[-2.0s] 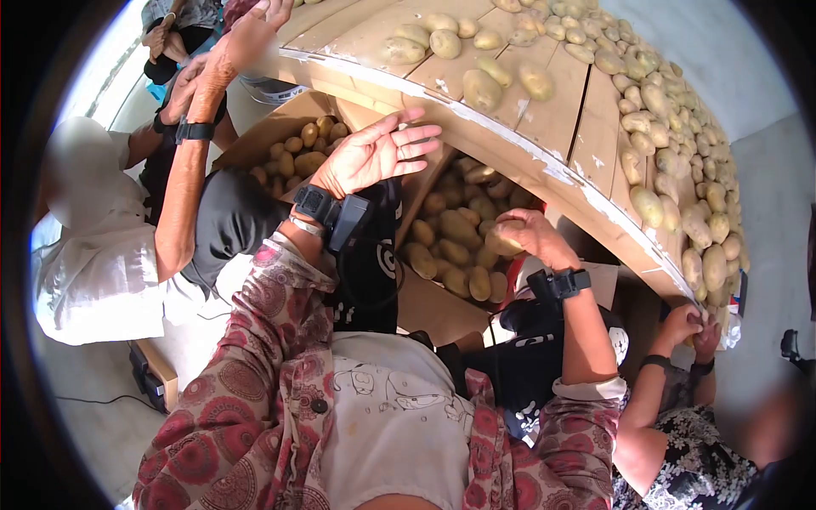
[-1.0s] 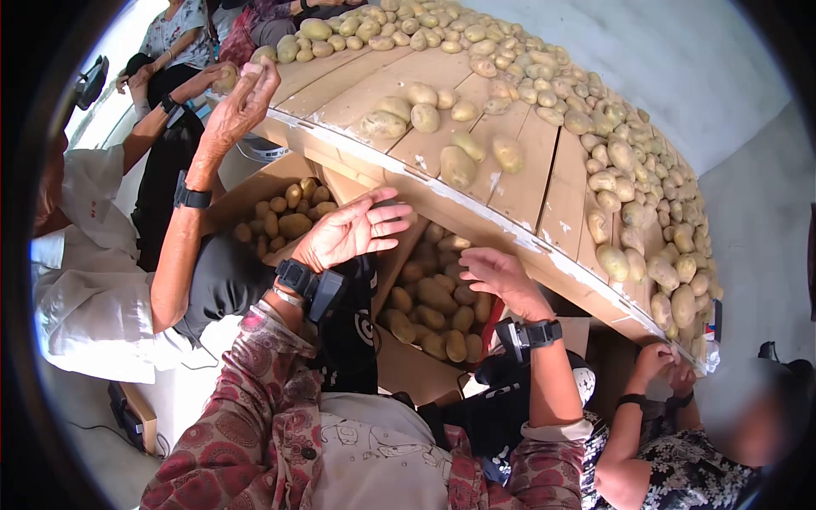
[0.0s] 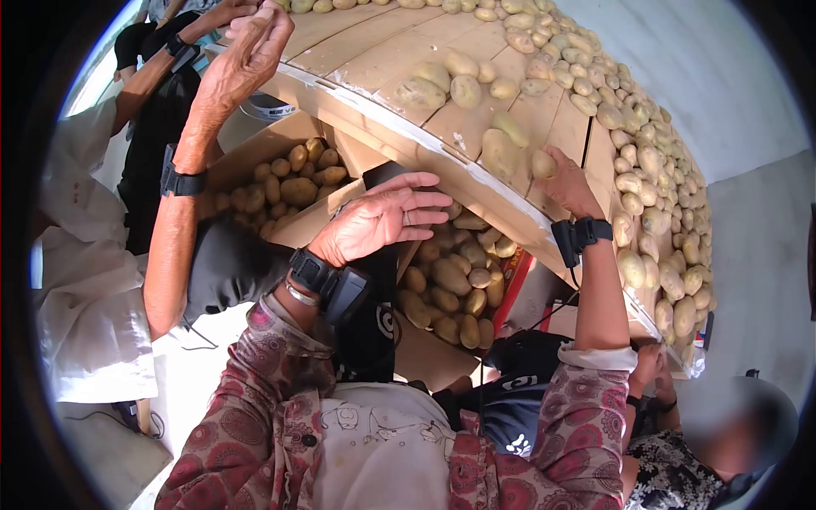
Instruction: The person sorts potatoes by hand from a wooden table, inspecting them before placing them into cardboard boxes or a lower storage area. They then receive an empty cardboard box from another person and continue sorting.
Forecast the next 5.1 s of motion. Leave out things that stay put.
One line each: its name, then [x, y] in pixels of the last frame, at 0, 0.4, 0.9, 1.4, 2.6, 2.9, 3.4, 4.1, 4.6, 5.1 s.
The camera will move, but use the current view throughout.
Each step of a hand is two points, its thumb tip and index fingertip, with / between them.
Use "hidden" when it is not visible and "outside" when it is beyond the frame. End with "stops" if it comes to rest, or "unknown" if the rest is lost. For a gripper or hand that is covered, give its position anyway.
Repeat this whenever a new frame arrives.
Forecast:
large broad tan potato: [544, 164] [536, 253] [503, 248] [480, 237] [490, 235] [476, 224] [475, 292] [457, 305] stops
left hand: [407, 188]/[436, 180] [441, 207]/[466, 200] [485, 219]/[509, 238] [464, 199]/[492, 208] [480, 226]/[493, 211] [466, 225]/[485, 202] [479, 247]/[499, 225] [455, 225]/[479, 209] [460, 230]/[483, 213] [469, 233]/[489, 220]
right hand: [534, 184]/[545, 150] [555, 244]/[536, 225] [544, 231]/[530, 208] [545, 230]/[517, 228] [553, 255]/[544, 222] [614, 245]/[598, 230] [481, 289]/[472, 273] [494, 276]/[498, 268] [524, 213]/[527, 198] [492, 168]/[513, 143]

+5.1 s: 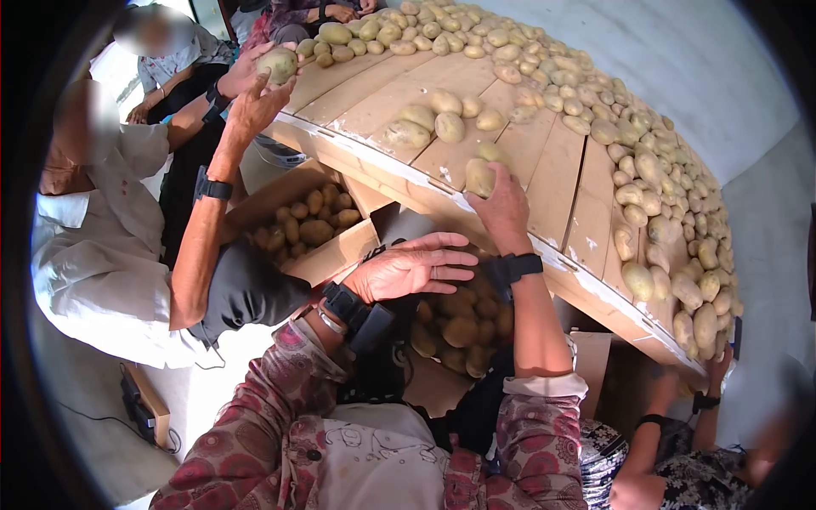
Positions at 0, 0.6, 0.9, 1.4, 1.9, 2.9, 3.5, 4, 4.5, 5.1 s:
large oblong potato: [481, 178] [600, 228] [503, 263] [463, 255] [482, 304] hidden hidden hidden hidden hidden
greenish oval potato: [492, 153] [492, 153] [492, 153] [492, 153] [492, 153] [492, 153] [492, 153] [477, 190] [571, 269] [472, 256]
left hand: [441, 251]/[465, 240] [433, 245]/[460, 234] [447, 244]/[476, 248] [439, 228]/[472, 238] [461, 267]/[488, 254] [448, 243]/[474, 240] [417, 224]/[447, 219] [402, 219]/[432, 211] [447, 245]/[473, 240] [450, 242]/[474, 244]
right hand: [473, 195]/[492, 169] [630, 219]/[590, 205] [514, 253]/[506, 243] [543, 250]/[530, 244] [493, 278]/[486, 274] [522, 282]/[519, 275] [504, 185]/[507, 173] [470, 197]/[473, 175] [601, 251]/[565, 245] [525, 256]/[518, 241]

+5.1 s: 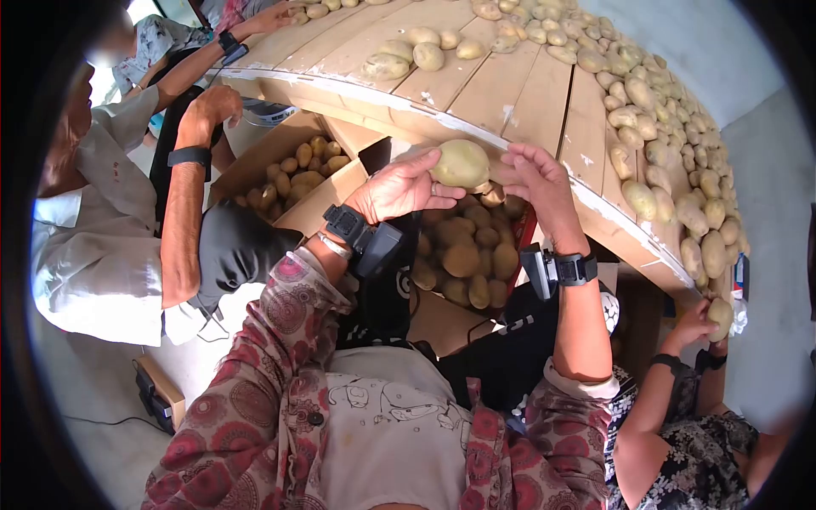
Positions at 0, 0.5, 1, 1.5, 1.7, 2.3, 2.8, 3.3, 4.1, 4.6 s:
greenish oval potato: [460, 164] [467, 172] [461, 174] [440, 166] [441, 162] [448, 194] hidden hidden hidden hidden
round pale potato: [428, 56] [428, 56] [428, 56] [428, 56] [428, 56] [428, 56] [428, 56] [428, 56] [424, 56] [503, 156]
left hand: [434, 147]/[461, 151] [448, 159]/[471, 165] [432, 159]/[452, 166] [413, 133]/[456, 163] [417, 143]/[452, 159] [405, 139]/[442, 137] [397, 136]/[434, 134] [400, 139]/[431, 134] [385, 133]/[409, 128] [409, 146]/[435, 137]
right hand: [514, 157]/[506, 145] [469, 182]/[472, 153] [487, 153]/[458, 177] [463, 169]/[457, 147] [482, 157]/[472, 146] [447, 198]/[449, 178] [468, 190]/[468, 186] [462, 162]/[462, 160] [418, 64]/[416, 43] [518, 123]/[494, 122]

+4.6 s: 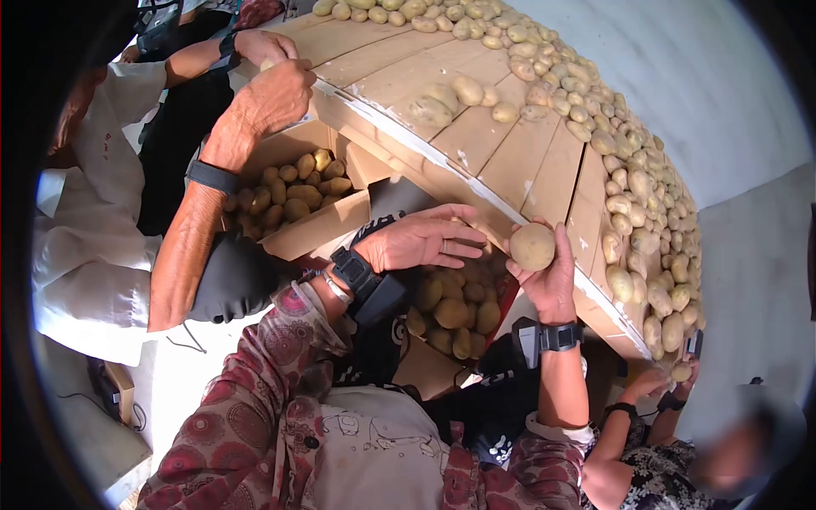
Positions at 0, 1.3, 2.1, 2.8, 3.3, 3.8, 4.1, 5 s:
round pale potato: [532, 246] [491, 259] [515, 268] [500, 277] [499, 274] [501, 276] [504, 271] [494, 262]
left hand: [460, 224]/[478, 215] [481, 231]/[504, 228] [488, 233]/[508, 255] [491, 273]/[504, 261] [494, 251]/[499, 278] [494, 266]/[507, 263] [495, 276]/[508, 254] [484, 235]/[498, 268]
right hand: [556, 224]/[534, 215] [515, 242]/[480, 248] [538, 242]/[518, 241] [521, 257]/[503, 255] [516, 260]/[496, 256] [525, 254]/[502, 246] [531, 251]/[506, 243] [523, 252]/[491, 246]

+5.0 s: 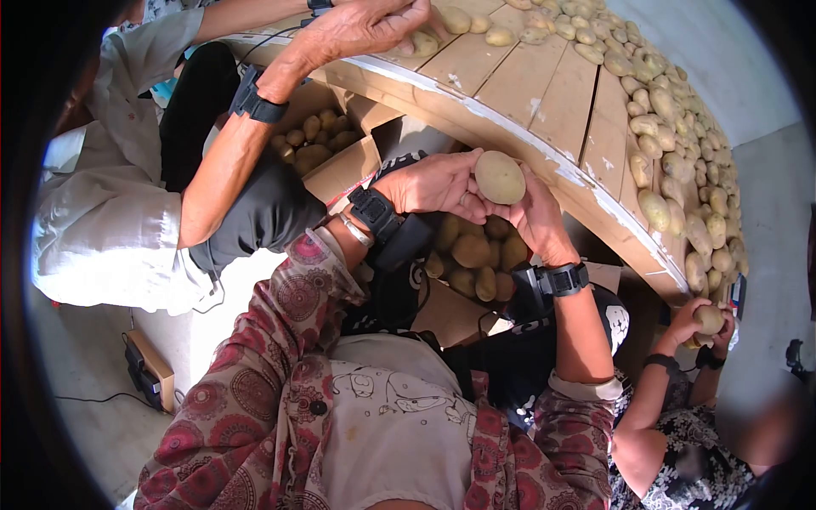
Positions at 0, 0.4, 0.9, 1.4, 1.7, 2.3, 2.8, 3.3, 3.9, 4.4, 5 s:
round pale potato: [498, 177] [493, 176] [487, 186] [485, 182] [489, 177] [499, 178] [494, 179] [485, 176] [476, 205] [498, 248] hidden
left hand: [479, 146]/[502, 182] [475, 141]/[501, 172] [478, 142]/[502, 176] [478, 141]/[500, 178] [477, 139]/[506, 174] [479, 144]/[506, 178] [481, 140]/[509, 171] [476, 138]/[505, 167] [467, 146]/[493, 150] [455, 134]/[485, 140] [445, 124]/[476, 131]
right hand: [527, 161]/[493, 160] [511, 168]/[497, 153] [486, 194]/[485, 159] [473, 189]/[479, 155] [513, 158]/[493, 159] [529, 157]/[496, 160] [522, 158]/[490, 160] [505, 163]/[484, 157] [468, 223]/[473, 182] [491, 242]/[495, 218] [491, 205]/[487, 191]

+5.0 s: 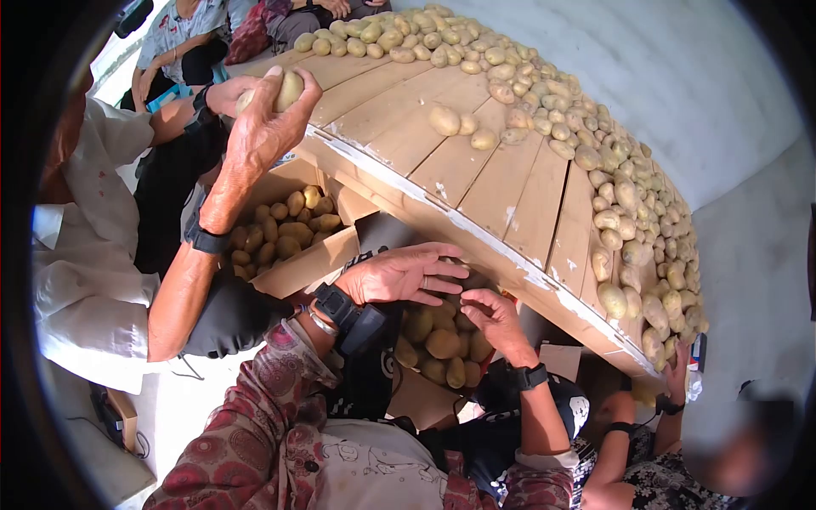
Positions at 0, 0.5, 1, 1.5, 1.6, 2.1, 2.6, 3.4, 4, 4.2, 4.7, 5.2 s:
small yellow-green potato: [483, 139] [481, 136] hidden hidden hidden [492, 277] [472, 285] [467, 312] [515, 299] [535, 277] [537, 274] [533, 284]
plump beige potato: [444, 120] [444, 120] [445, 122] [480, 189] stops
small round beige potato: [468, 124] [468, 124] [467, 127] [483, 125] [487, 125] [502, 124] stops
left hand: [437, 253]/[460, 254] [438, 257]/[458, 261] [425, 253]/[449, 255] [426, 260]/[447, 259] [431, 265]/[450, 263] [460, 267]/[480, 277] [459, 255]/[486, 277] [435, 235]/[471, 244] [461, 256]/[486, 270] [474, 275]/[490, 281] stops
right hand: [466, 313]/[463, 300] [480, 151]/[488, 119] [464, 139]/[464, 116] [485, 205]/[483, 171] [487, 213]/[490, 173] [494, 257]/[489, 251] [493, 267]/[484, 259] [465, 306]/[456, 293] [529, 272]/[522, 274] [558, 254]/[546, 256] [563, 242]/[551, 253] [557, 266]/[544, 265]

